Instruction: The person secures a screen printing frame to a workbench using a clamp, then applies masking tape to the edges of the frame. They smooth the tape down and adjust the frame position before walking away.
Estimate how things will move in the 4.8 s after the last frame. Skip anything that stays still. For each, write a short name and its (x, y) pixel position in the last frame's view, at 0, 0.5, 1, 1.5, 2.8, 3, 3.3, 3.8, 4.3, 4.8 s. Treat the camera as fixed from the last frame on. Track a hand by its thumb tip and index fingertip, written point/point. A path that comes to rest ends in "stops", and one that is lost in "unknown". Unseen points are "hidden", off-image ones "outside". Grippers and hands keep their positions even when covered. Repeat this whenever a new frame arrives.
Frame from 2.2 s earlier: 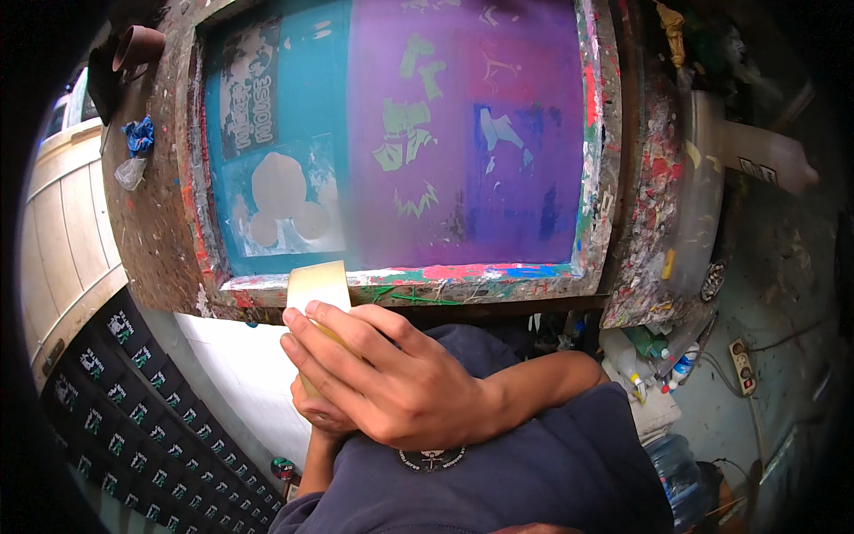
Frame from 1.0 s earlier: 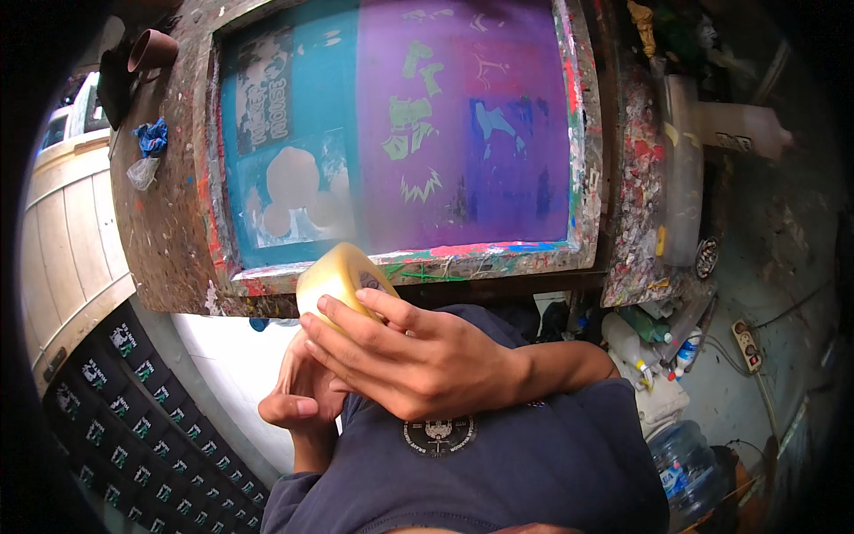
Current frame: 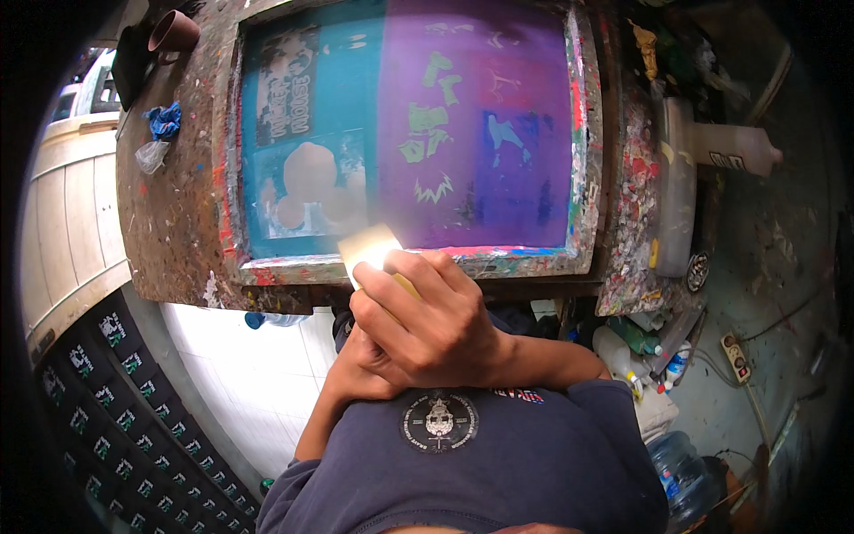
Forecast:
roll of yellowish clear tape: (376, 267) (395, 276) (419, 300) (405, 295) (205, 342) (210, 364) (199, 348) (288, 43) (294, 50) (294, 50)
strip of clear tape: hidden hidden hidden hidden hidden hidden hidden (541, 219) (499, 154) (462, 120)
left hand: (420, 363)/(423, 316) (431, 368)/(438, 320) (443, 374)/(448, 310) (439, 373)/(423, 302) (306, 517)/(314, 516) (304, 527)/(243, 507) (334, 506)/(311, 517) (339, 45)/(345, 23) (504, 252)/(499, 163) (443, 220)/(438, 206)
right hand: (367, 327)/(367, 299) (399, 334)/(393, 305) (469, 326)/(455, 305) (481, 326)/(481, 298) (760, 316)/(754, 306) (756, 309)/(752, 307) (643, 213)/(655, 208) (634, 263)/(611, 238) (509, 98)/(492, 80) (493, 31)/(473, 11)

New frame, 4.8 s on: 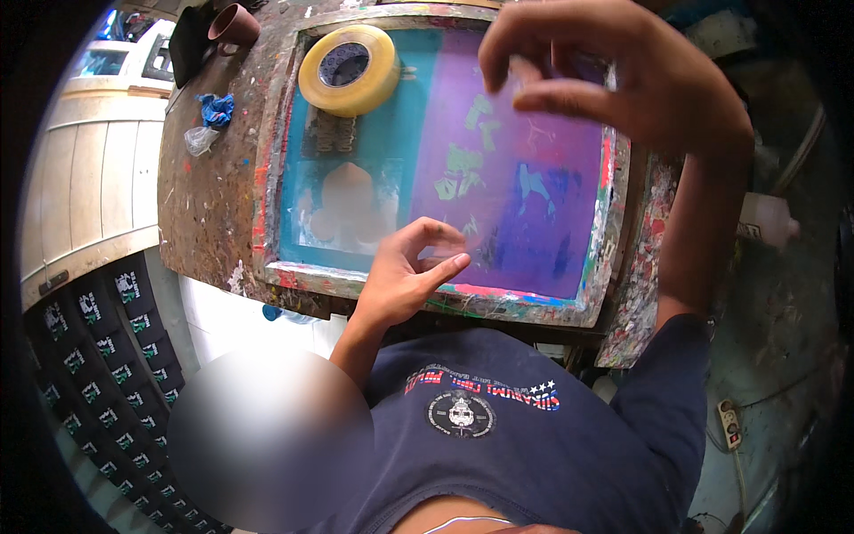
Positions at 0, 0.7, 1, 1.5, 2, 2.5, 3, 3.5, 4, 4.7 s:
roll of yellowish clear tape: (348, 71) (348, 71) (348, 71) (348, 71) (348, 71) (348, 71) (348, 67) (346, 78) (370, 194) (181, 291)
left hand: (463, 258)/(460, 244) (489, 273)/(478, 272) (490, 273)/(468, 257) (489, 273)/(466, 255) (473, 271)/(442, 248) (496, 313)/(486, 295) (387, 113)/(362, 78) (380, 122)/(359, 93) (382, 210)/(366, 202) (251, 371)/(270, 364)
right hand: (527, 101)/(512, 78) (507, 104)/(508, 93) (507, 108)/(504, 96) (508, 112)/(503, 97) (493, 101)/(501, 76) (508, 163)/(496, 110) (402, 67)/(388, 26) (403, 69)/(397, 56) (460, 117)/(457, 116) (713, 318)/(735, 319)

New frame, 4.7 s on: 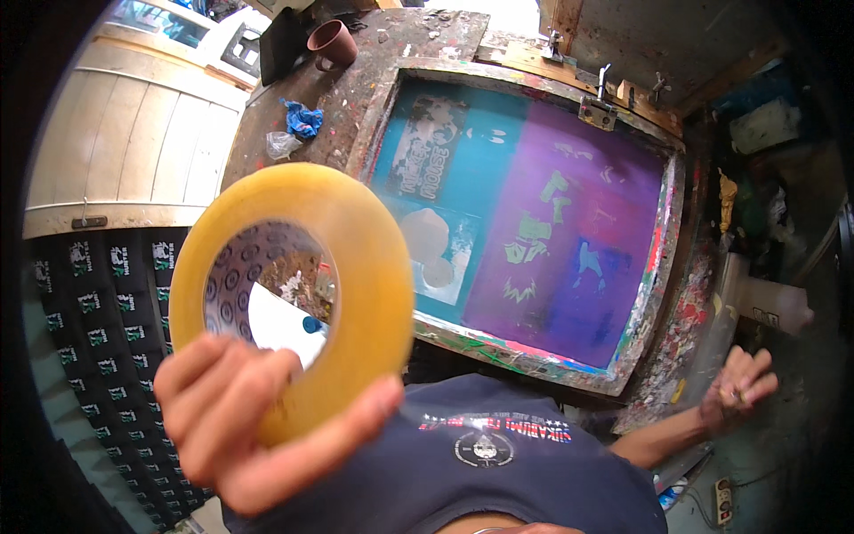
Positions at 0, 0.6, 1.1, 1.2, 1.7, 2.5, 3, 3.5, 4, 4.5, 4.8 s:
roll of yellowish clear tape: (291, 300) (303, 368) (437, 112) (439, 120) stops
strip of clear tape: hidden hidden (634, 322) (624, 312) (581, 244) (531, 280) (509, 316) (530, 258) (531, 252) (533, 259) (533, 260)
left hand: (342, 386)/(398, 388) (367, 518)/(392, 517) (482, 136)/(489, 114) (490, 139)/(485, 106) (553, 319)/(557, 292) (521, 338)/(512, 335) (484, 373)/(476, 362) (489, 323)/(478, 322) (515, 324)/(503, 322) (511, 329)/(495, 314) (514, 331)/(495, 313)
right hand: (723, 395)/(742, 397) (699, 362)/(708, 363) (686, 326)/(686, 321) (678, 332)/(680, 321) (607, 184)/(591, 150) (563, 232)/(538, 221) (548, 281)/(531, 279) (575, 210)/(571, 202) (562, 195)/(556, 185) (559, 203)/(562, 190) (558, 204)/(560, 189)

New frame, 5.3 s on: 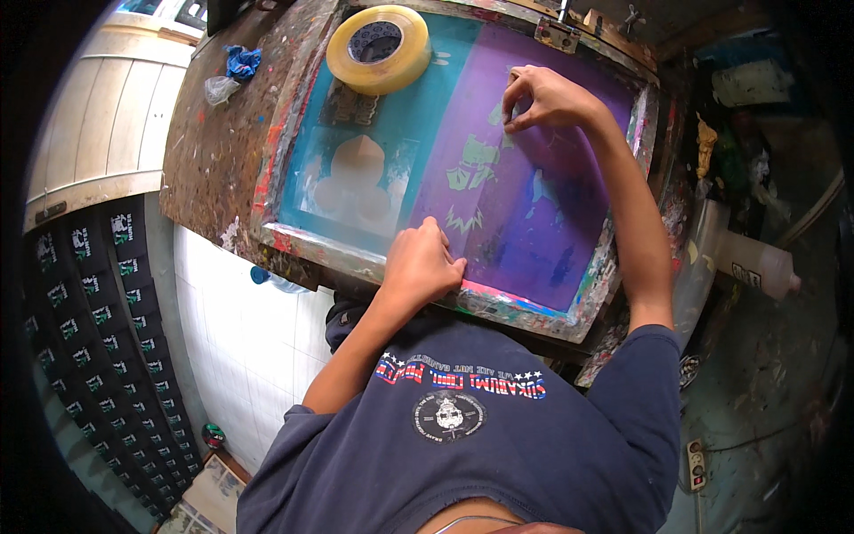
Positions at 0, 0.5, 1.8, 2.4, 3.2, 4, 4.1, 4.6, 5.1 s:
roll of yellowish clear tape: (378, 49) (378, 49) (373, 154) (167, 159) (329, 48) (387, 52) stops
strip of clear tape: hidden hidden hidden hidden (649, 338) (675, 316) (679, 318) (588, 219) (591, 219)
left hand: (461, 263)/(439, 248) (444, 259)/(417, 241) (374, 155)/(366, 145) (214, 295)/(195, 250) (359, 120)/(388, 91) (597, 330)/(627, 289) (573, 290)/(593, 279) (606, 127)/(603, 124) (602, 131)/(602, 121)
right hand: (510, 131)/(512, 108) (496, 123)/(510, 93) (480, 71)/(474, 73) (729, 344)/(731, 350) (730, 361)/(741, 348) (752, 370)/(768, 346) (751, 371)/(765, 356) (565, 317)/(577, 312) (553, 301)/(566, 304)

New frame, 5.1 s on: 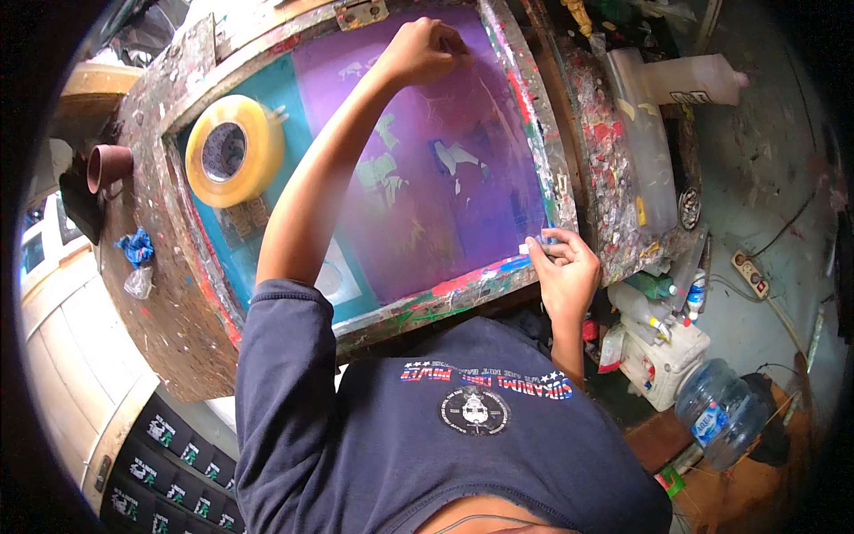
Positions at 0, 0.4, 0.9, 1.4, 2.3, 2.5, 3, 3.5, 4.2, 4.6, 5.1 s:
roll of yellowish clear tape: (233, 151) (233, 151) (233, 151) (233, 151) (233, 151) (233, 151) (234, 147) (260, 235) (182, 452) (233, 501) (188, 421)
left hand: (467, 60)/(461, 50) (464, 57)/(462, 50) (467, 58)/(462, 52) (465, 65)/(459, 32) (509, 85)/(485, 45) (482, 86)/(455, 43) (286, 166)/(250, 148) (271, 250)/(261, 243) (248, 493)/(244, 497) outside (282, 492)/(279, 520)
right hand: (531, 241)/(544, 234) (532, 243)/(561, 236) (530, 240)/(564, 227) (538, 237)/(568, 212) (509, 251)/(527, 255) (494, 213)/(513, 210) (278, 118)/(256, 95) (287, 103)/(287, 107) (723, 240)/(728, 251) (747, 324)/(749, 312) (642, 210)/(647, 205)

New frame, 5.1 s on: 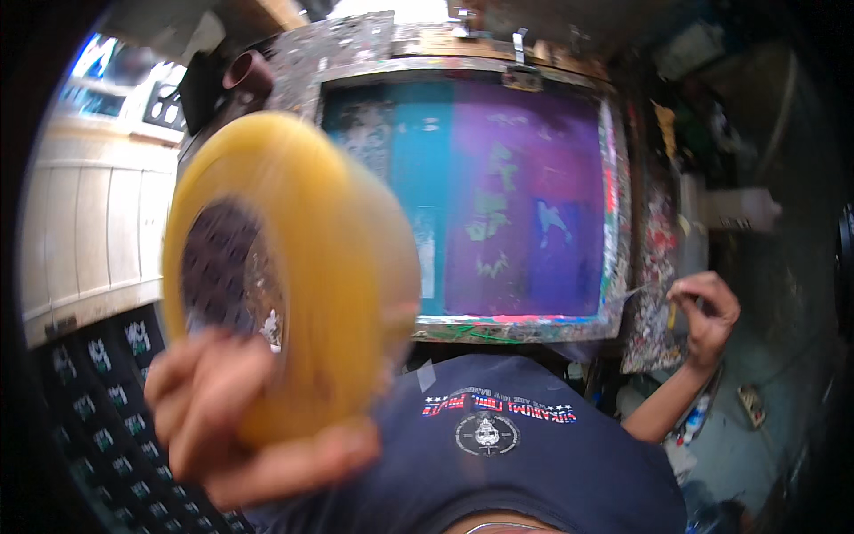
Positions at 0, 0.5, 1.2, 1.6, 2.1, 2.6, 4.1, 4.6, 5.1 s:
roll of yellowish clear tape: (290, 278) (380, 118) stops
strip of clear tape: (607, 314) (672, 268) (625, 266) (610, 245) (605, 244) (603, 241) hidden hidden hidden
left hand: (339, 392)/(353, 396) (419, 130)/(416, 99) (579, 207)/(576, 196) (601, 172)/(607, 153) (597, 179)/(602, 152) (595, 181)/(601, 156) (595, 217)/(599, 178) (615, 172)/(608, 136) (533, 115)/(518, 89)
right hand: (677, 294)/(682, 288) (725, 297)/(726, 278) (658, 332)/(667, 326) (593, 316)/(605, 314) (588, 312)/(616, 318) (588, 310)/(620, 309) (558, 304)/(583, 306) (578, 291)/(600, 287) (602, 191)/(609, 179)

